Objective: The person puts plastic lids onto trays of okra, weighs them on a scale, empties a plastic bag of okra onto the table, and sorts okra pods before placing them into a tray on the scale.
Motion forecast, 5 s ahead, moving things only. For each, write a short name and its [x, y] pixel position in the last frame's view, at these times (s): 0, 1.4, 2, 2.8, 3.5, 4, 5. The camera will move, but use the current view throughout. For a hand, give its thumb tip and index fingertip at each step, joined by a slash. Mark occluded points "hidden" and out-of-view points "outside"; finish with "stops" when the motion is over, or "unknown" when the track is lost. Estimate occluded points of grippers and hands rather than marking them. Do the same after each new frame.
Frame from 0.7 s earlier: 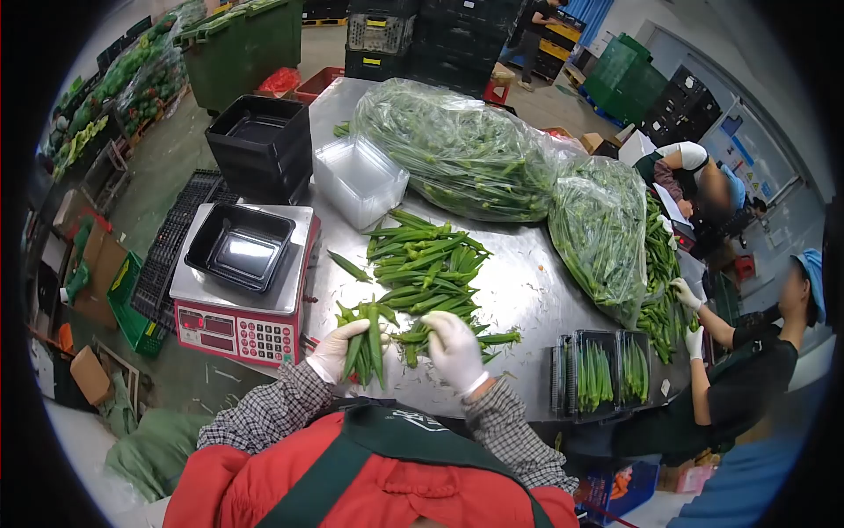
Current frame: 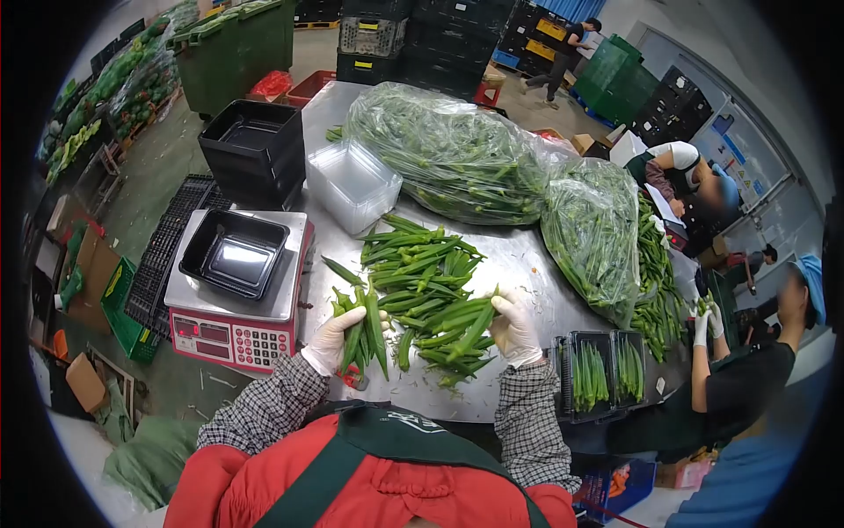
bunch of okra pods: [363, 337] [404, 331] [247, 236] [234, 260] stops
bunch of okra pods: hidden hidden hidden [350, 322] [365, 333] [377, 331] [347, 338]
left hand: [360, 309]/[378, 310] [390, 325]/[414, 331] [239, 266]/[241, 205] [368, 328]/[373, 331] [375, 337]/[381, 334] [388, 336]/[396, 337] [356, 334]/[367, 331]
right hand: [495, 299]/[487, 293] [389, 378]/[384, 373] [477, 331]/[469, 332] [426, 333]/[426, 320] [443, 322]/[466, 305] [389, 352]/[391, 335] [418, 305]/[421, 288]

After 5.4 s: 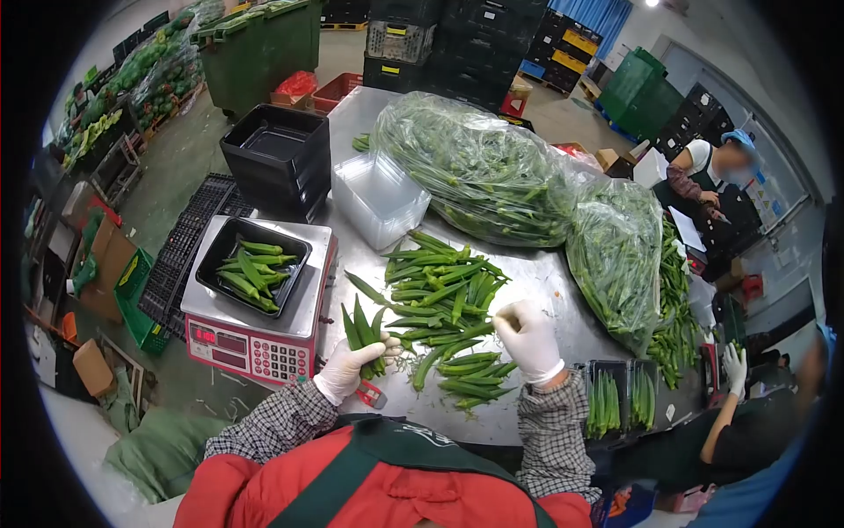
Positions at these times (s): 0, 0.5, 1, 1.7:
bunch of okra pods: [364, 339] [360, 359] [368, 341] [368, 343]
left hand: [382, 347]/[390, 339] [369, 363]/[378, 357] [383, 354]/[394, 334] [369, 349]/[389, 336]
right hand: [490, 322]/[491, 318] [429, 306]/[433, 300] [439, 319]/[435, 319] [467, 323]/[471, 314]

